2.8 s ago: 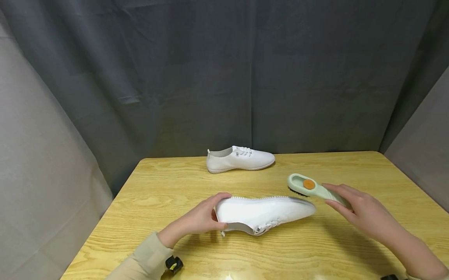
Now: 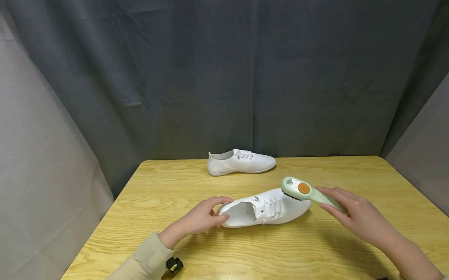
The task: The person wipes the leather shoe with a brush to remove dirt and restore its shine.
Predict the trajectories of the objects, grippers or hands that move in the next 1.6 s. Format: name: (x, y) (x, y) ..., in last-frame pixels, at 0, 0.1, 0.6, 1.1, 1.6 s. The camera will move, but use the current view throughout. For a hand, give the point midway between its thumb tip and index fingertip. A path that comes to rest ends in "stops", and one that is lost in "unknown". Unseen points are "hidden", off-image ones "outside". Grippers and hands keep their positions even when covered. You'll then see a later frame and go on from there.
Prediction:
light green shoe brush with orange button: (313, 194) (313, 194) (312, 195) (311, 198) (312, 208)
right hand: (322, 198) (322, 198) (322, 198) (320, 200) (322, 210)

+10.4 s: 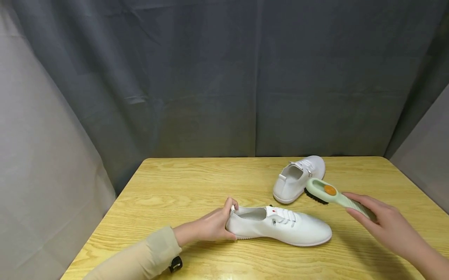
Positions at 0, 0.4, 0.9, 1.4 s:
white leather shoe: (278, 226) (278, 226) (278, 226) (277, 213)
light green shoe brush with orange button: (339, 198) (333, 198) (327, 197) (328, 194)
left hand: (244, 221) (246, 220) (248, 218) (245, 205)
right hand: (347, 200) (341, 201) (335, 199) (336, 197)

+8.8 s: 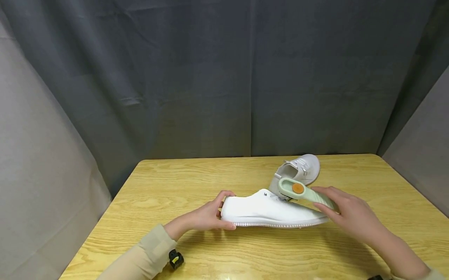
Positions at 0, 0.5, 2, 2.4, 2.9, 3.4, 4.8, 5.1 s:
light green shoe brush with orange button: (307, 194) (287, 219) (316, 205) (322, 205) (304, 224) (333, 205) (330, 213) (332, 217)
right hand: (316, 196) (297, 218) (326, 207) (331, 207) (315, 225) (341, 206) (339, 215) (340, 219)

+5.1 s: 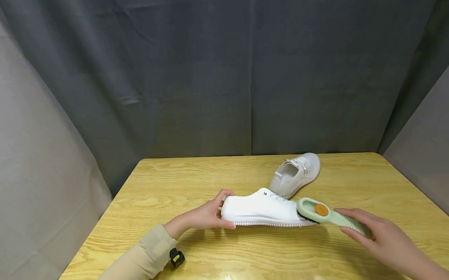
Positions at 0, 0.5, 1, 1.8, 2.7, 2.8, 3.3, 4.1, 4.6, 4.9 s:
white leather shoe: (272, 210) (272, 211) (267, 209) (258, 211) (258, 219) stops
light green shoe brush with orange button: (333, 216) (351, 208) (328, 196) (322, 196) (318, 202) (317, 204) (311, 210) (327, 210) (296, 202) (310, 206)
left hand: (242, 208) (241, 209) (237, 208) (229, 210) (227, 214) (228, 212) (235, 204) stops
right hand: (340, 218) (359, 212) (337, 198) (330, 197) (327, 203) (327, 205) (319, 209) (333, 211) (305, 204) (320, 208)

